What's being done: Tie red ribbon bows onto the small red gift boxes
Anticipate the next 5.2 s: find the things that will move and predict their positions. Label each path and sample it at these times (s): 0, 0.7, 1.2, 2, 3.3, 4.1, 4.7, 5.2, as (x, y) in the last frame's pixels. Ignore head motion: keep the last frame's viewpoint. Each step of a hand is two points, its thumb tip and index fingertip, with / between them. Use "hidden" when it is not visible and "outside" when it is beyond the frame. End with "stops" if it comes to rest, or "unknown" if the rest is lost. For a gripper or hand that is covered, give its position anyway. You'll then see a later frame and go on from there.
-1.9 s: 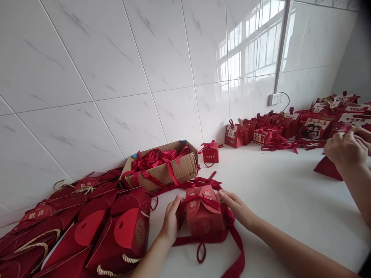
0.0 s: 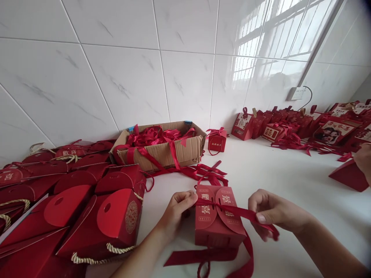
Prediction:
red gift box with red cord handle: (217, 217) (218, 220) (219, 230) (222, 255) (221, 247) (224, 234) (209, 240) (210, 245)
red satin ribbon: (232, 209) (215, 192) (219, 196) (237, 210) (219, 201) (222, 191) (210, 208) (216, 214)
left hand: (198, 196)/(192, 212) (200, 197)/(189, 212) (210, 191)/(195, 208) (219, 186)/(233, 187) (210, 203)/(214, 203) (215, 200)/(220, 195) (204, 201)/(207, 202) (205, 208)/(210, 210)
right hand: (256, 217)/(256, 223) (222, 193)/(216, 191) (221, 200)/(223, 193) (220, 220)/(222, 228) (218, 207)/(212, 208) (224, 193)/(216, 203) (222, 206)/(218, 199) (229, 200)/(228, 202)

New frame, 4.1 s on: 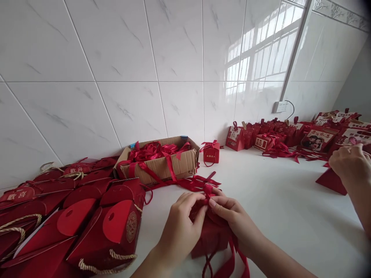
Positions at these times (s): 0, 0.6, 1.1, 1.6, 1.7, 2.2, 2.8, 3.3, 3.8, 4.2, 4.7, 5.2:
red gift box with red cord handle: (210, 234) (197, 241) (198, 244) (199, 242) (199, 242) (196, 248) (199, 263) (197, 267) stops
red satin ribbon: (209, 197) (199, 212) (203, 217) (204, 217) (204, 215) (203, 213) (204, 228) (200, 229) (202, 233) (199, 229) stops
left hand: (204, 205)/(208, 201) (194, 206)/(196, 207) (194, 212)/(198, 214) (206, 224)/(204, 222) (205, 222)/(203, 221) (202, 214)/(202, 218) (206, 224)/(205, 232) (196, 223)/(203, 228) (195, 234)/(203, 241) (194, 229)/(202, 230) (190, 222)/(201, 225) (185, 212)/(189, 220)
right hand: (209, 198)/(204, 208) (209, 211)/(206, 205) (213, 204)/(214, 206) (210, 211)/(206, 203) (209, 211)/(206, 202) (206, 215)/(198, 205) (209, 219)/(201, 222) (209, 220)/(202, 226) (208, 220)/(204, 231) (208, 220)/(203, 228) (207, 224)/(200, 226) (211, 229)/(190, 233)

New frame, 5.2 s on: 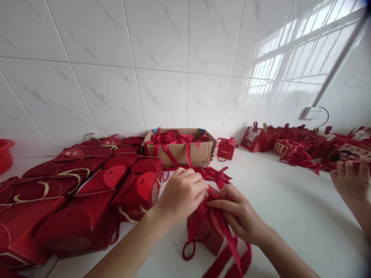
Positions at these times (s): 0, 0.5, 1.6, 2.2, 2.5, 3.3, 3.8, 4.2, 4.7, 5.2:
red gift box with red cord handle: (209, 229) (209, 229) (211, 233) (211, 232) (211, 231) (212, 236) (215, 234) stops
red satin ribbon: (212, 203) (210, 208) (209, 216) (209, 210) (209, 212) (208, 213) (218, 215) (223, 212) stops
left hand: (204, 187)/(205, 194) (204, 187)/(204, 193) (203, 202)/(204, 208) (200, 197)/(207, 199) (202, 195)/(206, 203) (223, 204)/(217, 204) (223, 209)/(212, 210) (223, 213)/(202, 204) (224, 208)/(208, 207) (223, 212)/(209, 209)
right hand: (224, 206)/(207, 204) (226, 221)/(204, 215) (226, 221)/(206, 222) (224, 220)/(206, 221) (224, 220)/(205, 222) (226, 221)/(209, 225) (232, 199)/(231, 201) (233, 192)/(236, 198) (230, 195)/(235, 201) (233, 193)/(237, 200)

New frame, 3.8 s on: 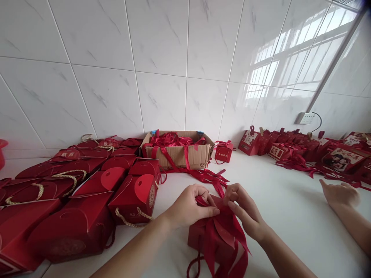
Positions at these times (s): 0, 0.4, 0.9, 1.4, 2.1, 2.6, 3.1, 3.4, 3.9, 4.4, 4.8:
red gift box with red cord handle: (212, 236) (212, 234) (212, 233) (213, 233) (213, 228) (210, 243) (210, 194) (236, 167) stops
red satin ribbon: (216, 218) (221, 215) (220, 214) (220, 216) (214, 212) (211, 224) (216, 179) (240, 157) stops
left hand: (221, 212)/(210, 212) (220, 216)/(200, 206) (221, 210)/(206, 209) (221, 214)/(207, 212) (191, 182)/(194, 189) (187, 180)/(189, 189) unknown
right hand: (229, 202)/(229, 203) (230, 194)/(234, 200) (227, 197)/(232, 204) (230, 195)/(234, 202) (225, 184)/(215, 193) (231, 244)/(203, 200) (223, 213)/(220, 176) (227, 185)/(238, 170) (220, 198)/(216, 188) stops

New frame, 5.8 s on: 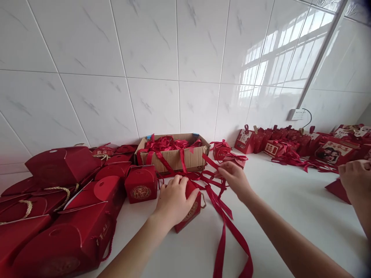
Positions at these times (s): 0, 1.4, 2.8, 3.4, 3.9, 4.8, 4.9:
red gift box with gold rope handle: (187, 207) (197, 189) (193, 200) (190, 197) (195, 197) stops
red satin ribbon: (217, 171) (197, 159) (211, 186) (211, 181) (211, 167) (222, 170) (212, 181)
left hand: (198, 187)/(191, 181) (205, 161)/(196, 176) (192, 185)/(194, 183) (195, 169)/(193, 174) (198, 169)/(189, 175) (186, 175)/(184, 175) (185, 176)/(183, 177)
right hand: (219, 167)/(220, 168) (211, 153)/(199, 154) (211, 181)/(219, 180) (203, 173)/(199, 177) (204, 160)/(213, 168) (215, 146)/(216, 157) (200, 166)/(209, 172)

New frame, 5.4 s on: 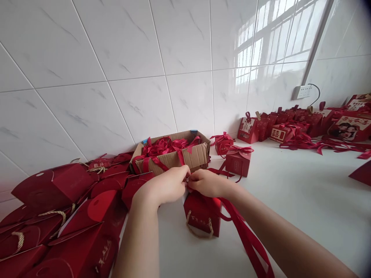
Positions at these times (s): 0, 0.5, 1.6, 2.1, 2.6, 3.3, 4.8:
red gift box with gold rope handle: (203, 212) (203, 212) (196, 201) (195, 202) stops
red satin ribbon: (227, 207) (227, 207) (176, 150) (206, 183) (215, 188) (218, 188) (211, 160)
left hand: (183, 186)/(183, 187) (186, 183)/(185, 187) (143, 133)/(141, 130) (175, 173)/(178, 170) (187, 183)/(179, 188) (181, 191)/(178, 191) (170, 161)/(164, 159)
right hand: (193, 187)/(196, 192) (194, 186)/(197, 191) (208, 178)/(212, 186) (211, 185)/(215, 190) (211, 180)/(221, 183) (214, 180)/(222, 184) (219, 157)/(213, 153)

